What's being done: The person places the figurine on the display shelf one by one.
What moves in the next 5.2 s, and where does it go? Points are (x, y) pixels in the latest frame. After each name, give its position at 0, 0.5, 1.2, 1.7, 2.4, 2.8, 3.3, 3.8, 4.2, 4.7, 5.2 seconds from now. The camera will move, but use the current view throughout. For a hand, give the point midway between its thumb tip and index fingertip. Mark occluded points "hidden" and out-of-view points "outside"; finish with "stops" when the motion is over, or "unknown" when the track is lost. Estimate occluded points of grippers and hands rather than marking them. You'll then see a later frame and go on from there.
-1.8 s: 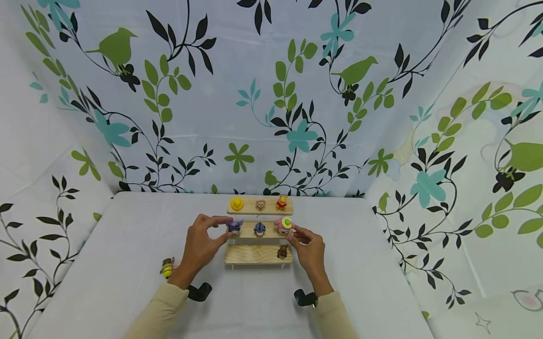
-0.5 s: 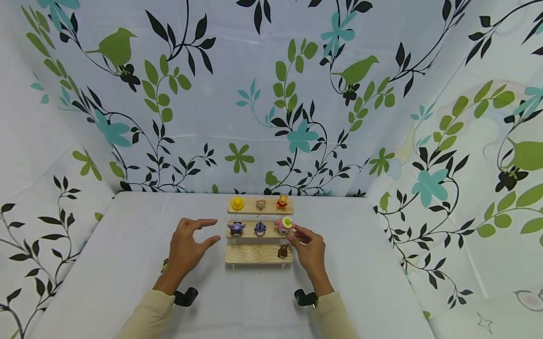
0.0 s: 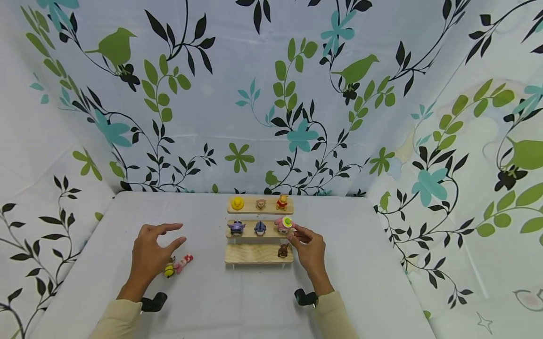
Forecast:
yellow-green and brown figurine: (170, 268) (170, 268) (169, 269) (170, 269) (171, 256) (175, 247) (184, 246) (198, 244) (215, 244) (238, 248) (254, 249)
left hand: (180, 232) (166, 247) (170, 263) (168, 267) (171, 255) (175, 243) (185, 241) (196, 242) (213, 243) (237, 246) (253, 250)

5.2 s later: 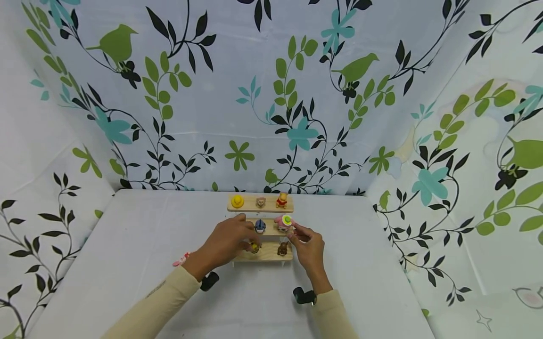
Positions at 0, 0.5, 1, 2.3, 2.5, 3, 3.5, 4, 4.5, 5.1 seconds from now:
pink and red figurine: (182, 260) (182, 260) (182, 260) (182, 260) (182, 260) (182, 260) (182, 260) (186, 256) (193, 250) (218, 246)
left hand: (253, 249) (259, 250) (259, 247) (242, 241) (227, 238) (191, 242) (179, 252) (181, 259) (191, 252) (219, 246)

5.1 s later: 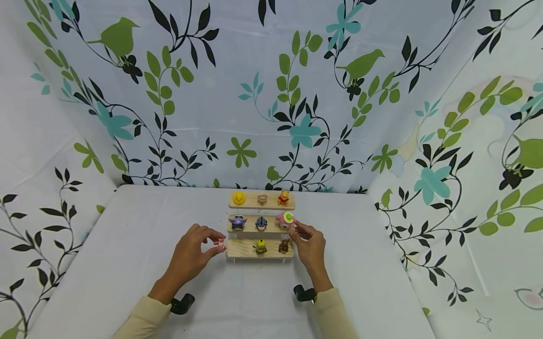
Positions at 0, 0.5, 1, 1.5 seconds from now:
pink and red figurine: (220, 244) (232, 246) stops
left hand: (220, 243) (231, 244) stops

